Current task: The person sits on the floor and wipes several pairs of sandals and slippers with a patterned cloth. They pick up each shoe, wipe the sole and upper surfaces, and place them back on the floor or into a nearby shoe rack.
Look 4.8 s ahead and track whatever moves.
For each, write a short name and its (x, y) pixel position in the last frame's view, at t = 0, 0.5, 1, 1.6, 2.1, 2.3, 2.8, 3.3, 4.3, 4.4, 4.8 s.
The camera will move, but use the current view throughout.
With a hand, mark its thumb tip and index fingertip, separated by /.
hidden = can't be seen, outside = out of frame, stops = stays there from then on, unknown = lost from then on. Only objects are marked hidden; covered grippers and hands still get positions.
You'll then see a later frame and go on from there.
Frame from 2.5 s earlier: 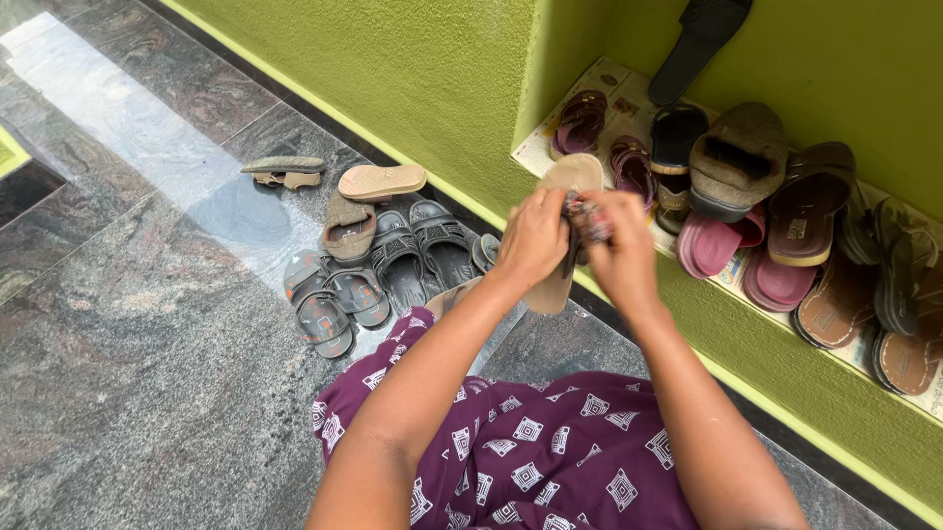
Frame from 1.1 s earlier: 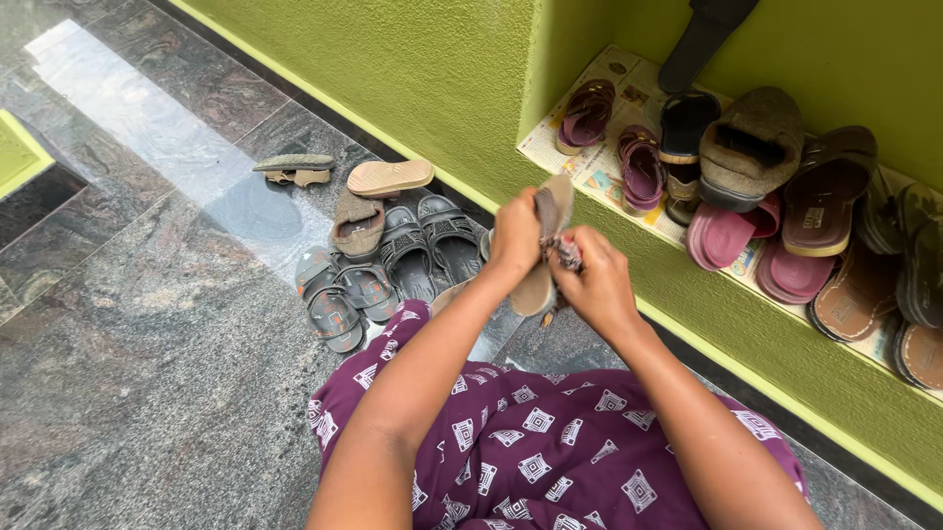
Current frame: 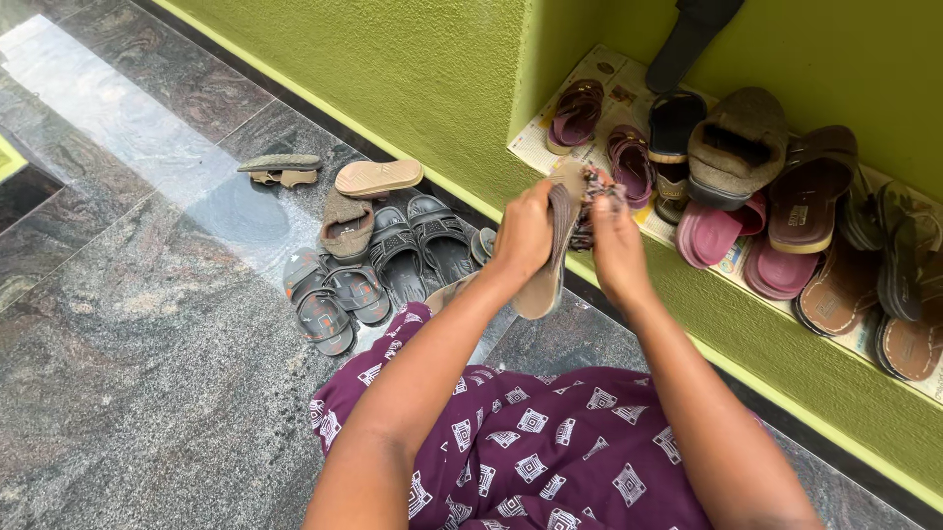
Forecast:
beige flip-flop with brown strap: (556, 238) (543, 228) (539, 233) (527, 224) (573, 224) (563, 202) (561, 218) (507, 184) (524, 218) (520, 213) (502, 202)
patterned cloth: (595, 199) (569, 235) (580, 196) (568, 238) (645, 202) (589, 229) (616, 190) (517, 263) (546, 237) (531, 254) (556, 235)
left hand: (539, 206)/(549, 185) (534, 193)/(536, 179) (531, 196)/(536, 173) (505, 189)/(501, 176) (574, 258)/(544, 222) (569, 219)/(540, 200) (568, 223)/(547, 217) (517, 178)/(496, 194) (519, 187)/(495, 200) (517, 180)/(490, 200) (488, 163)/(483, 194)
right hand: (601, 193)/(591, 171) (571, 248)/(569, 214) (577, 205)/(575, 178) (551, 238)/(566, 209) (634, 185)/(632, 177) (574, 228)/(593, 198) (601, 191)/(600, 176) (531, 266)/(526, 217) (551, 215)/(558, 194) (545, 228)/(561, 193) (561, 221)/(570, 189)

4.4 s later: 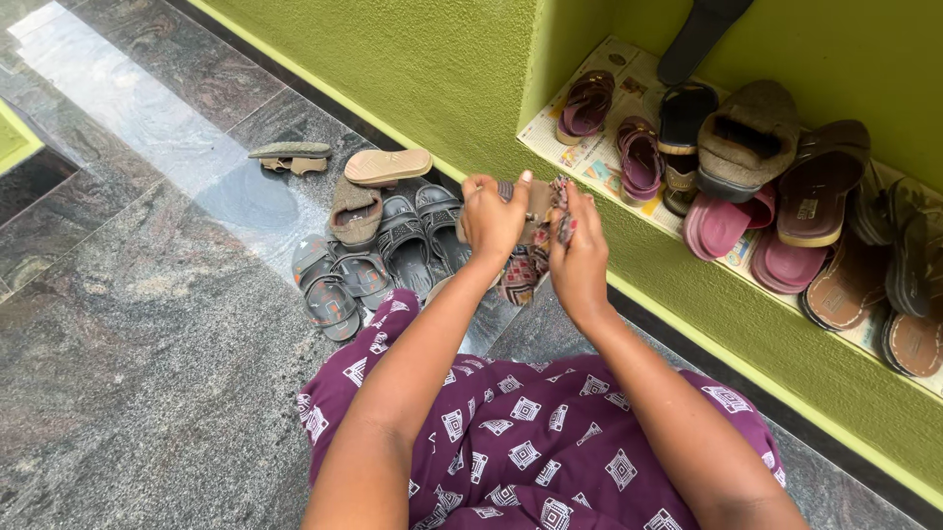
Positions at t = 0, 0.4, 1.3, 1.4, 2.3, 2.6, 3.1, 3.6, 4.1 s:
beige flip-flop with brown strap: (530, 206) (513, 195) (544, 181) (581, 151) (638, 141) stops
beige flip-flop with brown strap: (439, 290) (439, 290) (439, 290) (439, 290) (439, 290) (467, 287) (471, 263) (511, 308) (617, 420)
patterned cloth: (539, 247) (565, 229) (561, 253) (551, 273) (540, 246) (506, 244) (523, 240) (537, 266) (584, 277)
left hand: (528, 174)/(500, 193) (500, 156)/(493, 187) (497, 163)/(527, 172) (556, 154)/(564, 159) (518, 253)/(516, 258) (487, 298)/(476, 294) (490, 295)/(481, 287) (505, 293)/(509, 298) (556, 247)/(551, 231)
right hand: (554, 222)/(572, 188) (571, 216)/(581, 184) (539, 252)/(562, 214) (565, 224)/(584, 202) (538, 255)/(537, 230) (508, 254)/(513, 222) (533, 232)/(538, 218) (544, 267)/(537, 242) (581, 298)/(571, 280)

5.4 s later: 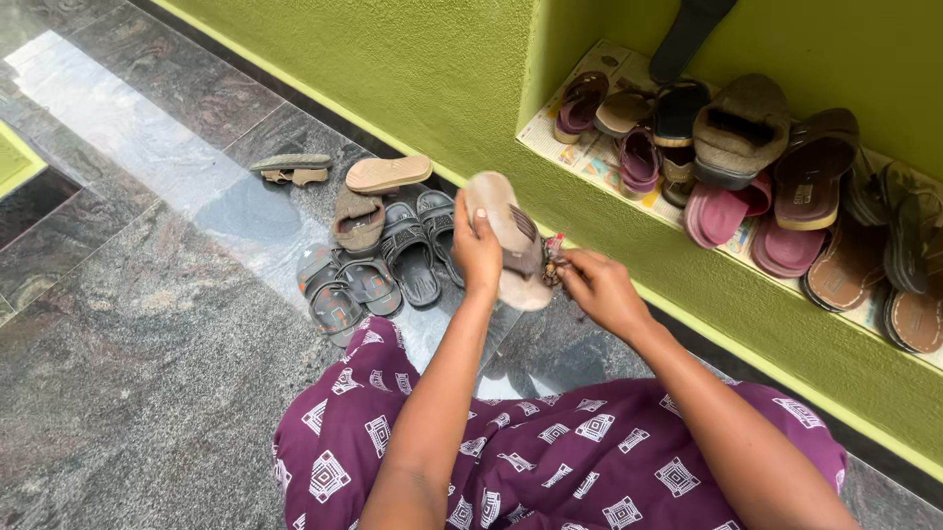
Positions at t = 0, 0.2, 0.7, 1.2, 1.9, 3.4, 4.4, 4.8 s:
beige flip-flop with brown strap: (510, 241) (537, 249) (574, 246) (557, 232) (528, 217) (557, 239) (551, 255) (533, 256)
patterned cloth: (553, 258) (568, 225) (575, 210) (550, 240) (555, 242) (562, 244) (562, 249) (561, 266)
left hand: (480, 209)/(458, 189) (517, 213)/(494, 181) (574, 284)/(559, 263) (550, 252)/(555, 244) (504, 205)/(525, 194) (540, 234)/(544, 229) (544, 237)/(545, 242) (517, 226)/(522, 226)
right hand: (561, 266)/(561, 251) (565, 245)/(577, 218) (581, 217)/(584, 197) (557, 239)/(561, 228) (559, 247)/(560, 234) (562, 251)/(567, 241) (566, 230)/(572, 229) (557, 262)/(565, 261)

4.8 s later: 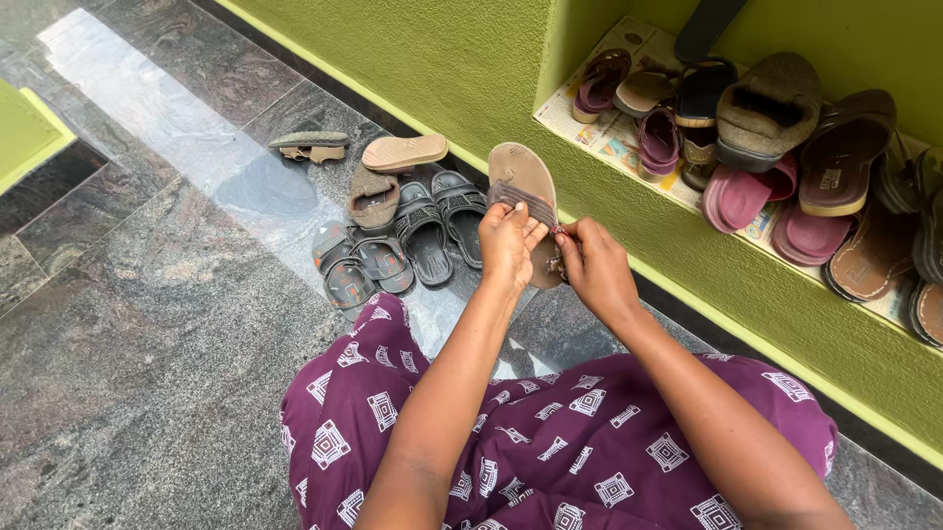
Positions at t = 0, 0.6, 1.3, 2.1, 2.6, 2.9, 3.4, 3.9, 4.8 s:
beige flip-flop with brown strap: (526, 212) (553, 201) (546, 212) (538, 218) (537, 224) (551, 226) stops
patterned cloth: (563, 240) (590, 194) (589, 195) (581, 212) (544, 224) (567, 198) (554, 209) (555, 214) (565, 208)
left hand: (521, 202)/(526, 203) (562, 218)/(559, 201) (562, 240)/(573, 217) (536, 214)/(539, 207) (521, 195)/(530, 220) (545, 208)/(544, 230) (533, 204)/(539, 234) (522, 204)/(544, 216) (551, 213)/(550, 229)
right hand: (559, 236)/(568, 235) (586, 188)/(595, 164) (591, 184)/(597, 180) (572, 195)/(578, 183) (548, 219)/(554, 219) (564, 195)/(570, 197) (557, 209)/(559, 200) (561, 203)/(560, 197) (573, 191)/(574, 184)

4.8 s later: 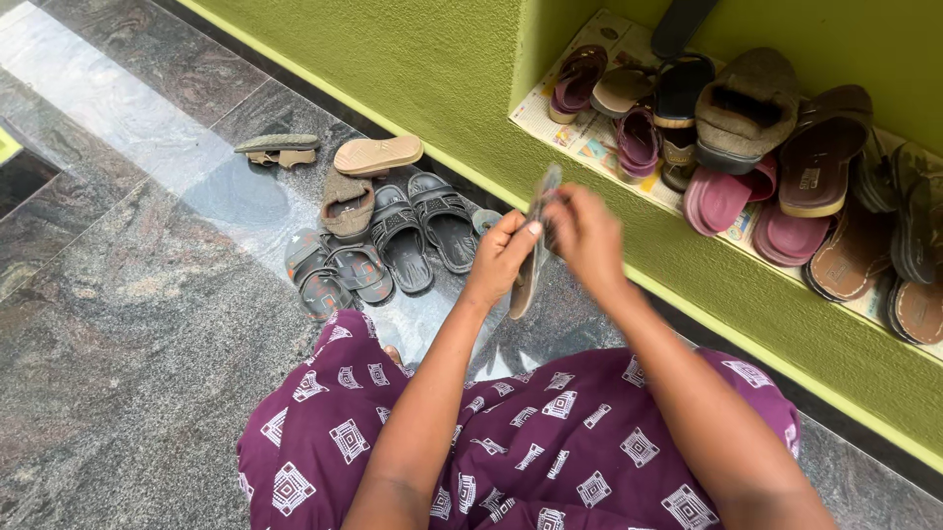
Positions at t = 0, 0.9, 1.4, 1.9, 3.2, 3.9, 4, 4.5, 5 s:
beige flip-flop with brown strap: (535, 241) (517, 245) (546, 264) (527, 260) (558, 240) (551, 267) (546, 266) (531, 242) (533, 244)
patterned cloth: (550, 221) (530, 289) (587, 216) (555, 230) (611, 219) (578, 228) (570, 230) (576, 199) (537, 234)
left hand: (535, 225)/(534, 242) (506, 210)/(511, 245) (564, 260)/(541, 277) (539, 230)/(543, 247) (557, 244)/(546, 222) (544, 254)/(533, 246) (542, 253)/(532, 243) (525, 225)/(514, 234) (522, 209)/(540, 210)
right hand: (557, 204)/(558, 195) (530, 274)/(527, 271) (596, 186)/(600, 188) (547, 222)/(557, 225) (598, 211)/(610, 197) (576, 199)/(569, 203) (569, 201)/(557, 205) (553, 240)/(550, 207) (544, 256)/(548, 213)

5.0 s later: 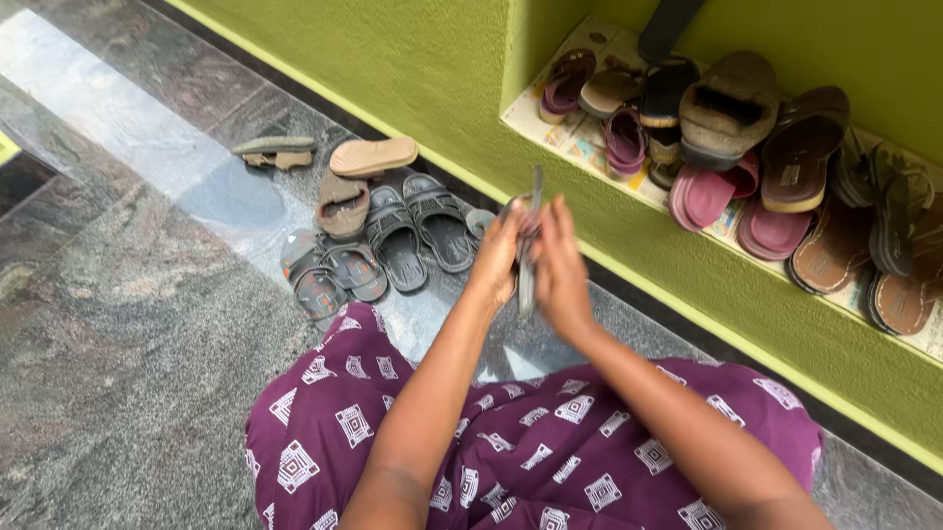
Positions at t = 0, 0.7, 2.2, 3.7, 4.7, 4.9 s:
beige flip-flop with brown strap: (529, 240) (501, 233) (514, 242) (550, 254) (547, 230) (542, 237)
patterned cloth: (533, 228) (517, 263) (528, 272) (560, 218) (580, 198) (567, 220)
left hand: (517, 206)/(535, 207) (496, 208)/(488, 206) (490, 201)/(512, 219) (552, 276)/(549, 251) (545, 253)/(539, 236) (543, 257)/(538, 235)
right hand: (540, 250)/(543, 208) (525, 265)/(523, 251) (532, 274)/(547, 255) (570, 219)/(574, 206) (586, 202)/(593, 208) (563, 224)/(575, 206)

